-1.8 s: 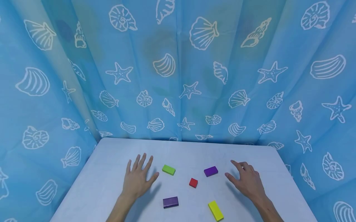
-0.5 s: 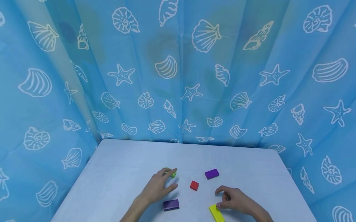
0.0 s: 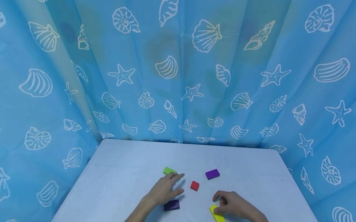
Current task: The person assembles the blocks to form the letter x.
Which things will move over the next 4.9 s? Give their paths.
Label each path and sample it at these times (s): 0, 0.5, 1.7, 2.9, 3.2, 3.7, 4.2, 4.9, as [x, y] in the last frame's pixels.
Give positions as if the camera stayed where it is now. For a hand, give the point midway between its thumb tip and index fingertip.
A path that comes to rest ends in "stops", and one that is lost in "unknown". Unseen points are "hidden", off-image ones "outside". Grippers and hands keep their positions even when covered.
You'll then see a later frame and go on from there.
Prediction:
red square block: [195, 186] [195, 186] [195, 186] [196, 189] [196, 190] [196, 191] stops
yellow rectangular block: [217, 214] [217, 214] [217, 212] [218, 212] [218, 212] [218, 211] [216, 209] [209, 203]
left hand: [187, 179] [191, 182] [196, 185] [199, 186] [200, 188] stops
right hand: [215, 203] [213, 205] [215, 207] [217, 207] [217, 208] [216, 207] [214, 205] [208, 198]

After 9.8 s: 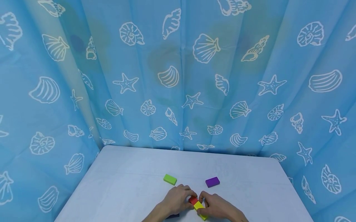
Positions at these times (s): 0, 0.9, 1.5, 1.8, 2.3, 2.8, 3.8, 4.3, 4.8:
left hand: [198, 198] [198, 198] [192, 196] [188, 194] [184, 194] [181, 198] [178, 209] stops
right hand: [200, 203] [201, 203] [201, 203] [201, 199] [202, 194] [205, 186] [213, 179] stops

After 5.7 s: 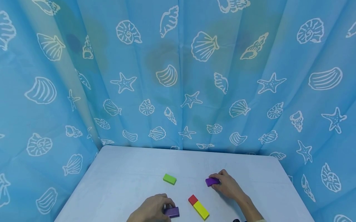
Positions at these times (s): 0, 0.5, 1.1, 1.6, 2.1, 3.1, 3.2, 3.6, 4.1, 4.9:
dark purple rectangular block: [172, 213] [173, 213] [176, 212] [178, 207] [180, 206] [182, 207] [182, 207] [183, 207] stops
bright purple rectangular block: [212, 181] [213, 181] [210, 184] [207, 187] [204, 188] [201, 191] [201, 191] stops
left hand: [177, 210] [178, 210] [180, 210] [183, 205] [184, 204] [186, 205] [186, 205] [187, 205] [189, 204] [189, 203]
right hand: [212, 179] [212, 179] [209, 182] [206, 184] [203, 185] [201, 188] [200, 188] [200, 189] stops

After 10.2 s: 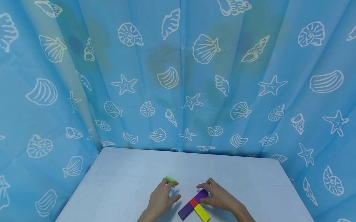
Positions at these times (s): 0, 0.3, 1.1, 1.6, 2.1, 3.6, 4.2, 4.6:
green rectangular block: [171, 181] [171, 181] [171, 182] [171, 182] [172, 181] [174, 183] [180, 189] [184, 193]
left hand: [182, 187] [175, 183] [174, 182] [175, 180] [174, 179] [176, 180] [182, 185] [185, 189]
right hand: [200, 192] [199, 196] stops

